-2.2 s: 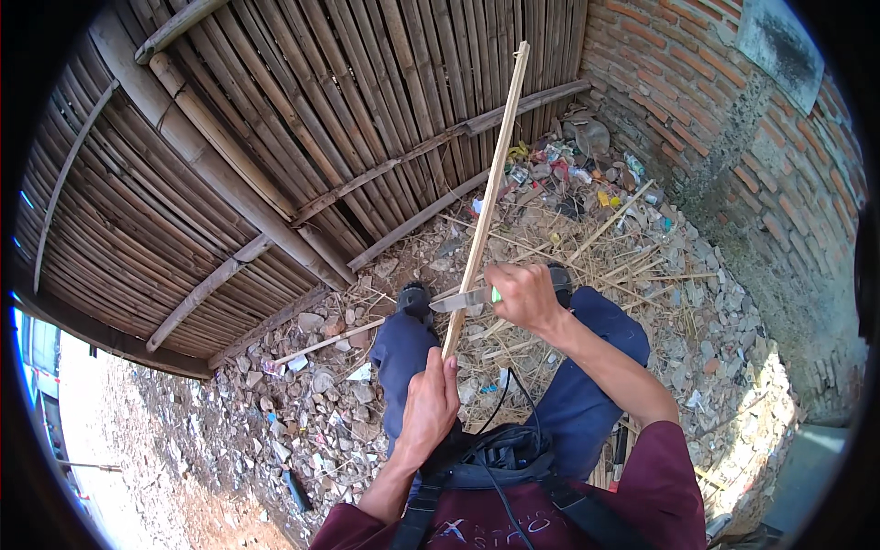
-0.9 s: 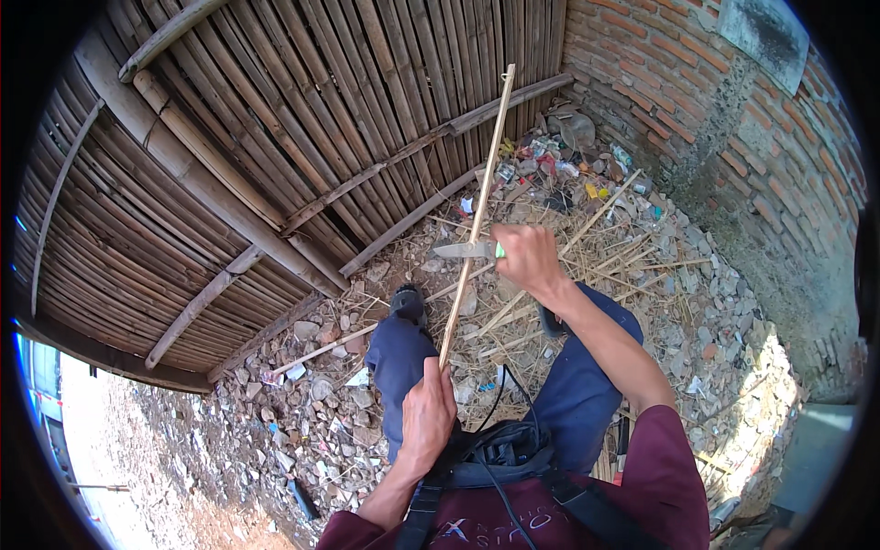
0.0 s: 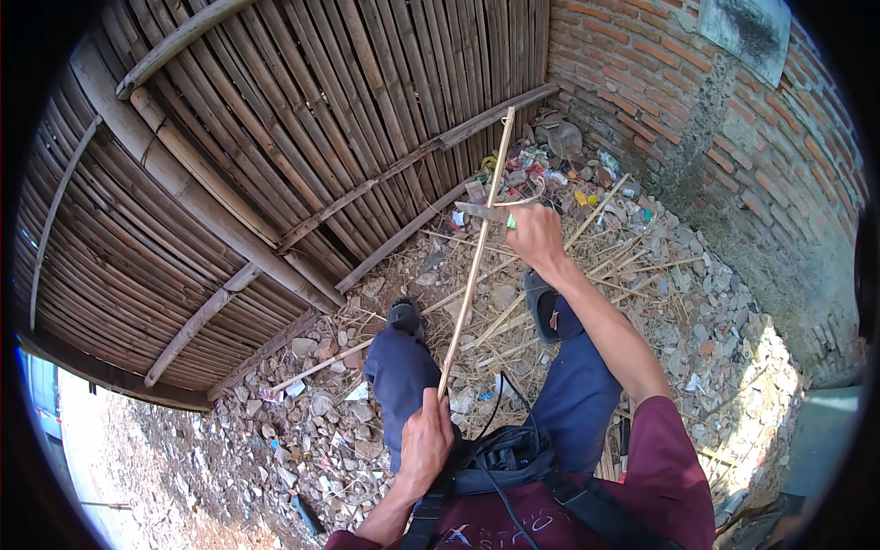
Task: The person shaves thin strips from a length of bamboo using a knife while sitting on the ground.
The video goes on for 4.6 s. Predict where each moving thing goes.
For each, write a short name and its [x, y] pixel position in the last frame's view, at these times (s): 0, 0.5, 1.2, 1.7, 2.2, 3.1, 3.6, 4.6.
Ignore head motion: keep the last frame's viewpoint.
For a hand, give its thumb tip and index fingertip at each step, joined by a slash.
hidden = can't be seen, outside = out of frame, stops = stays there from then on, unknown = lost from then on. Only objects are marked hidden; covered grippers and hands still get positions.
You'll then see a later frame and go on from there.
long split bamboo strip: [477, 257] [473, 265] [476, 277] [493, 249] [487, 253] [473, 201] [479, 197] [478, 206]
knife with green handle: [503, 217] [506, 228] [514, 219] [548, 185] [537, 183] [474, 290] [490, 260] [492, 248]
left hand: [444, 401]/[437, 404] [445, 402]/[441, 409] [453, 323]/[467, 315] [489, 263]/[491, 284] [499, 303]/[488, 298] [466, 306]/[460, 316] [467, 318]/[458, 319] [457, 341]/[452, 342]
right hand: [517, 231]/[510, 232] [514, 237]/[509, 239] [491, 233]/[477, 237] [520, 207]/[498, 192] [511, 204]/[499, 189] [484, 280]/[475, 268] [495, 262]/[488, 251] [494, 250]/[490, 240]

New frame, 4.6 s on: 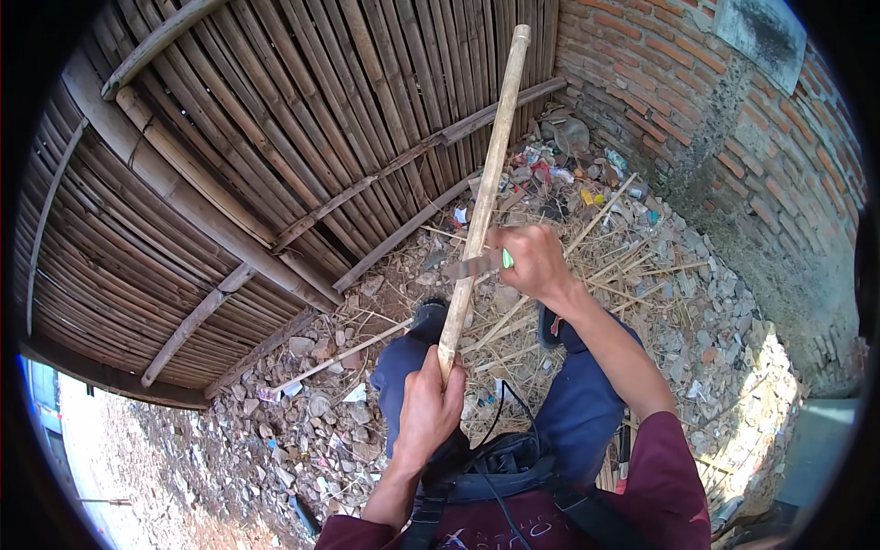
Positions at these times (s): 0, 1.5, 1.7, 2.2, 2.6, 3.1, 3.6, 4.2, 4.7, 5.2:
long split bamboo strip: [483, 216] [501, 265] [495, 269] [465, 246] [470, 246] [462, 239] [470, 245] [472, 271] [471, 284] [477, 283]
knife with green handle: [496, 260] [552, 171] [565, 180] [473, 287] [480, 281] [481, 258] [482, 265] [507, 221] [491, 250] [521, 199]
left hand: [458, 362]/[453, 362] [454, 407]/[449, 412] [456, 405]/[450, 412] [446, 377]/[445, 395] [445, 384]/[446, 400] [441, 386]/[442, 401] [442, 399]/[441, 412] [445, 414]/[439, 429] [441, 421]/[438, 434] [439, 422]/[436, 437]
right hand: [499, 263]/[494, 252] [550, 184]/[545, 184] [557, 186]/[551, 191] [489, 276]/[483, 265] [490, 270]/[481, 255] [489, 258]/[488, 246] [499, 243]/[492, 237] [519, 231]/[505, 222] [516, 235]/[506, 232] [538, 198]/[523, 180]

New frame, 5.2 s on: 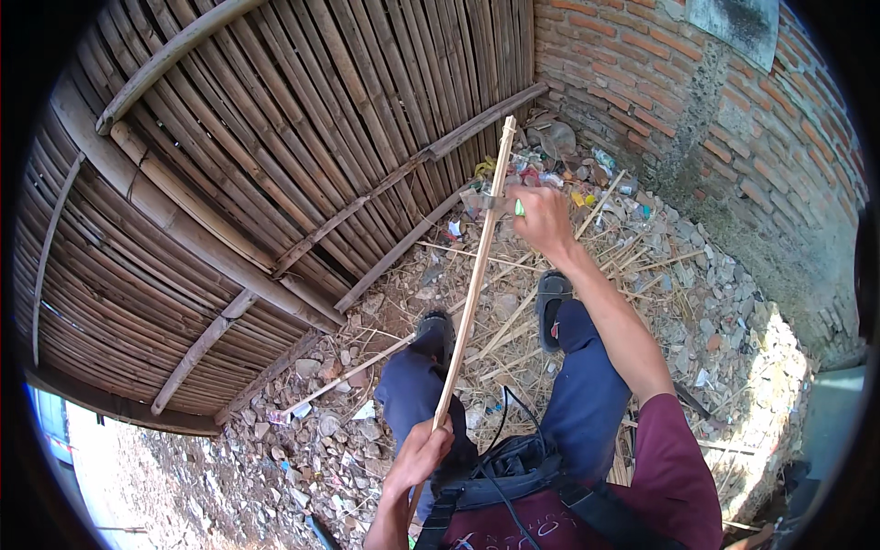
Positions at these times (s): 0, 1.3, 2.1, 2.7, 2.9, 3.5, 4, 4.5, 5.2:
long split bamboo strip: [473, 291] [490, 307] [464, 221] [466, 215] [463, 212] [457, 210] [452, 210] [445, 210] [448, 244]
knife with green handle: [510, 206] [572, 163] [494, 272] [481, 302] [471, 318] [473, 300] [470, 304] [466, 290] [547, 182]
left hand: [445, 428]/[443, 444] [447, 447]/[455, 449] [441, 350]/[458, 366] [449, 341]/[464, 365] [447, 341]/[462, 366] [445, 351]/[454, 370] [444, 355]/[451, 377] [438, 356]/[447, 379] [429, 397]/[437, 415]
right hand: [526, 204]/[510, 188] [540, 171]/[535, 169] [508, 272]/[496, 262] [489, 299]/[481, 287] [481, 305]/[476, 294] [481, 297]/[476, 285] [474, 297]/[474, 283] [469, 279]/[472, 263] [549, 189]/[542, 173]

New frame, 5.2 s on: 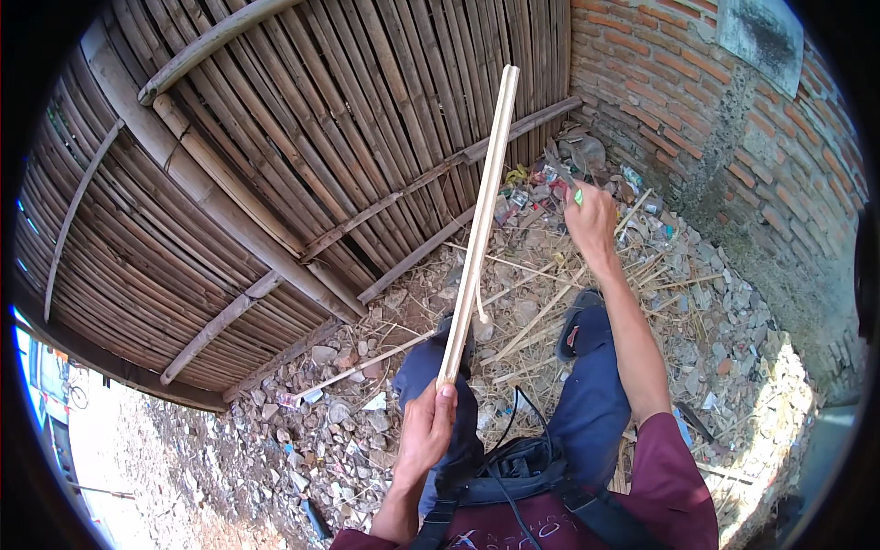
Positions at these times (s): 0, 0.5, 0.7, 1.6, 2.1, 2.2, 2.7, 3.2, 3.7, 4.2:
long split bamboo strip: [478, 241] [477, 228] [490, 228] [480, 255] [482, 244] [477, 242] [479, 235] [479, 226] [494, 237] [538, 273]
knife with green handle: [573, 191] [485, 302] [495, 285] [577, 195] [485, 319] [482, 324] [491, 305] [482, 329] [513, 261] [586, 181]
left hand: [447, 383]/[452, 403] [449, 360]/[459, 384] [460, 368]/[465, 389] [448, 394]/[453, 416] [451, 360]/[458, 392] [451, 357]/[459, 388] [455, 357]/[460, 389] [455, 359]/[462, 389] [458, 377]/[463, 406] [476, 407]/[475, 434]
right hand: [575, 198]/[570, 183] [494, 293]/[490, 281] [504, 276]/[499, 261] [569, 194]/[570, 203] [488, 311]/[485, 297] [484, 319]/[482, 303] [491, 296]/[494, 286] [481, 317]/[484, 300] [512, 251]/[513, 243] [574, 182]/[570, 188]

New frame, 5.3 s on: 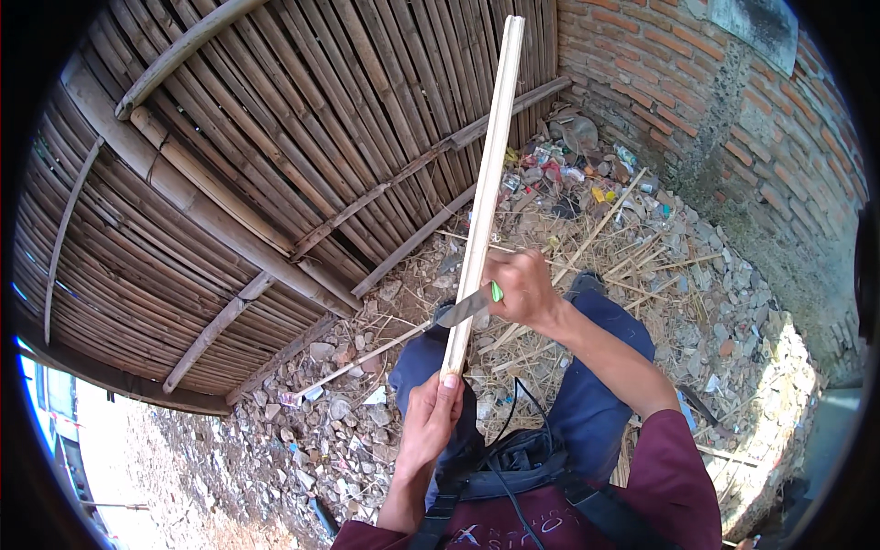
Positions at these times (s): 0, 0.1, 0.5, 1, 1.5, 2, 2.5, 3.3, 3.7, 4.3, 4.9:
long split bamboo strip: [483, 220] [489, 220] [497, 234] [520, 251] [514, 270] [507, 280] [495, 301] [387, 313] [349, 330] [342, 320] [412, 278]
knife with green handle: [487, 296] [499, 271] [510, 270] [554, 199] [558, 191] [548, 202] [557, 173] [539, 204] [575, 202] [575, 181] [517, 238]
left hand: [450, 376]/[458, 404] [453, 378]/[459, 408] [453, 391]/[458, 417] [464, 400]/[465, 426] [457, 416]/[457, 443] [451, 422]/[451, 449] [442, 437]/[443, 459] [379, 428]/[391, 448] [360, 441]/[373, 459] [360, 438]/[378, 450] [397, 410]/[418, 418]
right hand: [489, 273]/[492, 273] [495, 258]/[499, 258] [503, 252]/[508, 250] [551, 196]/[543, 196] [559, 183]/[553, 179] [557, 191]/[550, 187] [557, 179]/[557, 180] [553, 216]/[549, 214] [576, 220]/[577, 222] [566, 190]/[566, 198] [513, 243]/[499, 239]

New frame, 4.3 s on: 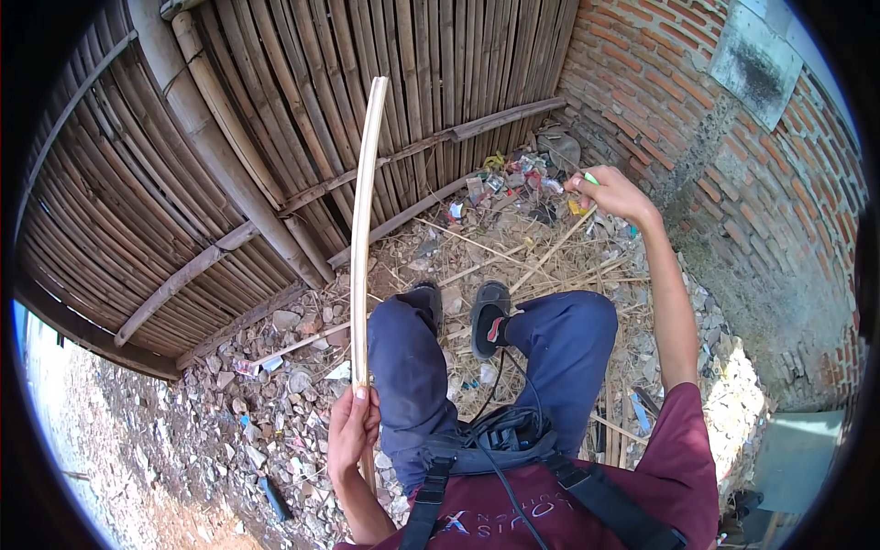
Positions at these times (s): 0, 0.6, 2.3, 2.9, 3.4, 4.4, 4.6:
long split bamboo strip: [359, 258] [446, 222] [499, 194] [487, 198] [485, 207] [479, 189] [480, 191]
knife with green handle: [584, 173] [546, 201] [487, 303] [475, 319] [478, 319] [487, 305] [486, 303]
left hand: [360, 386]/[375, 402] [413, 350]/[430, 363] [475, 326]/[478, 332] [465, 342]/[473, 349] [468, 345]/[474, 350] [460, 331]/[471, 335] [463, 329]/[468, 335]
right hand: [577, 178]/[573, 187] [542, 204]/[529, 200] [496, 297]/[491, 283] [490, 315]/[482, 298] [493, 313]/[484, 297] [495, 293]/[490, 283] [493, 293]/[493, 283]

